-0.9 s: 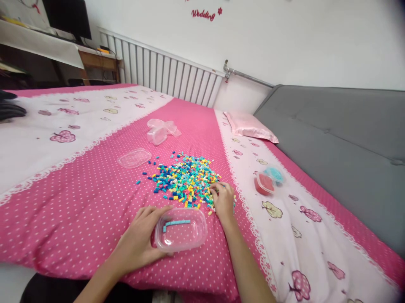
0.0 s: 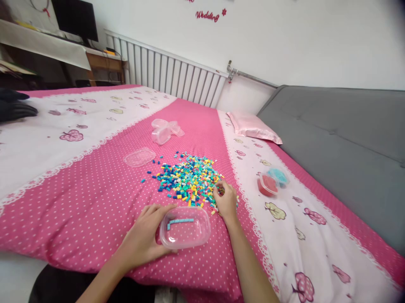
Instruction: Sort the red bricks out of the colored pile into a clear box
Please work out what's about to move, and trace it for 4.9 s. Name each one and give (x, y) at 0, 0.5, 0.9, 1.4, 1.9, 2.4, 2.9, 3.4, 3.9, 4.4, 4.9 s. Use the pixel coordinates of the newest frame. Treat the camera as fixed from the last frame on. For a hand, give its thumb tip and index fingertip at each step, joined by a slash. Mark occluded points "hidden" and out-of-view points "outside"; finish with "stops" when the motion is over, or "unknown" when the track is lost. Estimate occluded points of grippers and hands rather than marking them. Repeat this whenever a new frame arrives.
small light blue brick: hidden (205, 193) (198, 220) (198, 224) (198, 227) (198, 230) (198, 229) (197, 231) (196, 232) (196, 233) (195, 228)
left hand: (177, 248)/(175, 208) (179, 251)/(178, 209) (180, 252)/(178, 210) (179, 256)/(179, 213) (181, 254)/(180, 213) stops
right hand: (217, 188)/(215, 187) (208, 195)/(208, 195) (204, 222)/(202, 226) (204, 224)/(200, 232) (205, 222)/(201, 231) (205, 222)/(203, 230) (206, 224)/(205, 234) (204, 218)/(203, 229) stops

